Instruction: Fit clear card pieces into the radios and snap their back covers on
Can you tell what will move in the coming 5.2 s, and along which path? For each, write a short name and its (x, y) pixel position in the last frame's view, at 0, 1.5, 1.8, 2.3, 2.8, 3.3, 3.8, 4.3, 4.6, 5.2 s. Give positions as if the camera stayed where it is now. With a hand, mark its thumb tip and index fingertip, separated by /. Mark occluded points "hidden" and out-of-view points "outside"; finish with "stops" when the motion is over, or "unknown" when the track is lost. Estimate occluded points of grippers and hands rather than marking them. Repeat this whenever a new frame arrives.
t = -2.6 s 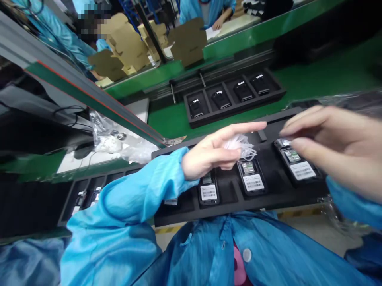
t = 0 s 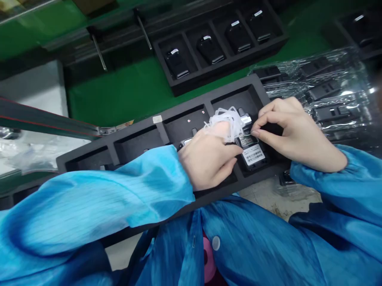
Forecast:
bunch of clear plastic frames: (226, 124) (209, 126) (200, 150) (182, 158) (165, 154) (151, 148) (186, 154) (186, 152) (183, 153) (182, 151)
clear plastic card piece: hidden hidden hidden (204, 160) (199, 188) (202, 160) (203, 160) (205, 158) (201, 160) (204, 158)
left hand: (235, 159)/(243, 158) (221, 155)/(251, 135) (197, 164)/(224, 125) (183, 167)/(204, 128) (173, 155)/(189, 138) (163, 181)/(183, 177) (184, 181)/(195, 169) (186, 178)/(195, 169) (182, 179)/(195, 169) (181, 170)/(191, 160)
right hand: (252, 131)/(254, 132) (260, 143)/(253, 132) (229, 165)/(233, 158) (204, 172)/(208, 167) (205, 182)/(200, 191) (206, 158)/(210, 158) (204, 158)/(215, 159) (208, 156)/(215, 153) (213, 169)/(207, 164) (218, 169)/(208, 153)

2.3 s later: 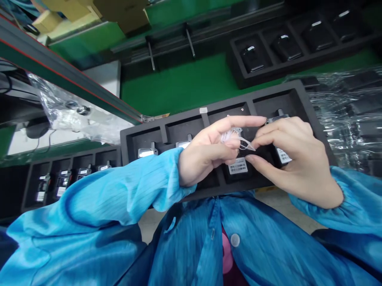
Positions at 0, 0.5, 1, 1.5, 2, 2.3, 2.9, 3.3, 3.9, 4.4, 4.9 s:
bunch of clear plastic frames: (233, 138) (213, 135) (202, 129) (224, 142) (224, 140) (221, 141) (220, 139) (221, 139) (219, 135) (179, 138) (164, 140)
clear plastic card piece: (247, 145) (246, 164) (236, 150) (239, 149) (239, 149) (237, 150) (236, 150) (236, 150) (236, 150) (236, 150) hidden
left hand: (234, 145)/(258, 115) (226, 134)/(235, 125) (211, 156)/(225, 157) (220, 165)/(229, 157) (223, 162)/(229, 157) (218, 163)/(229, 157) (218, 155)/(226, 149) (219, 153)/(223, 152) (216, 152)/(223, 150) (186, 154)/(208, 131) unknown
right hand: (250, 153)/(255, 149) (258, 156)/(252, 163) (243, 147)/(246, 149) (242, 146)/(253, 148) (245, 146)/(252, 144) (251, 157)/(244, 152) (251, 160)/(244, 145) (249, 162)/(242, 143) (247, 161)/(243, 145) (243, 159)/(238, 147) (185, 164)/(191, 160)

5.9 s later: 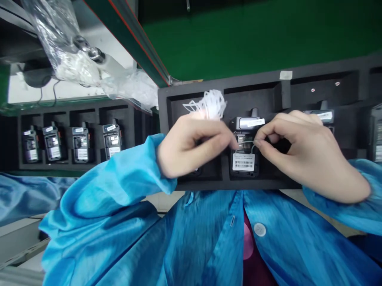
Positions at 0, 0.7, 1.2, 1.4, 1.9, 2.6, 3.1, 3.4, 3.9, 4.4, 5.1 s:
bunch of clear plastic frames: (208, 106) (225, 138) (224, 129) (224, 128) (214, 139) (184, 146) (109, 122) (155, 139) (170, 141) (166, 143) (170, 143)
clear plastic card piece: hidden hidden hidden hidden hidden (189, 153) (176, 158) (190, 147) (193, 145) stops
left hand: (234, 140)/(238, 149) (231, 171)/(239, 149) (232, 160)/(239, 136) (233, 158)/(237, 136) (217, 159)/(234, 110) (183, 154)/(194, 108) (116, 143)/(153, 123) (170, 171)/(183, 157) (182, 177)/(187, 149) (179, 179)/(183, 152) (184, 170)/(186, 143)
right hand: (260, 141)/(261, 145) (261, 136)/(266, 137) (267, 160)/(257, 149) (265, 154)/(257, 141) (240, 151)/(244, 141) (204, 159)/(209, 163) (188, 159)/(193, 160) (199, 144)/(203, 147) (202, 141)/(206, 144) (208, 161)/(205, 155) (208, 160)/(204, 144)

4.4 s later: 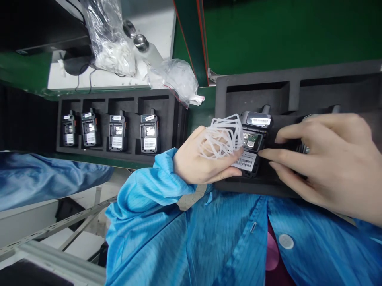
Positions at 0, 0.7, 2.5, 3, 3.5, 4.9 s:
bunch of clear plastic frames: (223, 137) (225, 137) hidden hidden outside outside
left hand: (240, 177)/(240, 147) (241, 167)/(242, 139) unknown
right hand: (274, 160)/(269, 152) (273, 159)/(265, 141) unknown

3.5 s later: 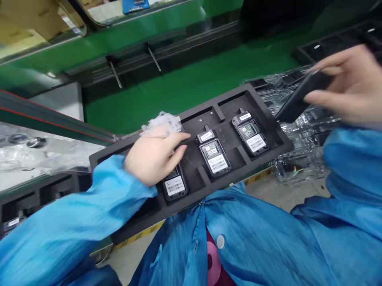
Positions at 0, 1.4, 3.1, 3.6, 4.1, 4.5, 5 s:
bunch of clear plastic frames: (161, 126) (225, 112) (191, 103) (188, 116) (190, 114) (189, 115) (188, 116)
black radio back cover: (301, 97) (253, 136) stops
left hand: (184, 146)/(188, 137) (229, 127)/(240, 117) (206, 128)/(211, 121) (204, 139)/(204, 133) (202, 137)/(201, 134) (200, 138)/(202, 135) (197, 136)/(202, 134)
right hand: (294, 112)/(292, 85) (254, 136)/(249, 111) unknown

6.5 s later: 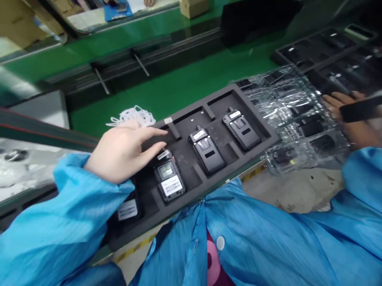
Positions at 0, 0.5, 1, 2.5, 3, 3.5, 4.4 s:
bunch of clear plastic frames: (131, 119) (129, 139) (127, 141) hidden hidden (67, 176) (79, 171)
left hand: (164, 142)/(167, 133) (153, 161)/(156, 154) (148, 159)/(153, 158) unknown

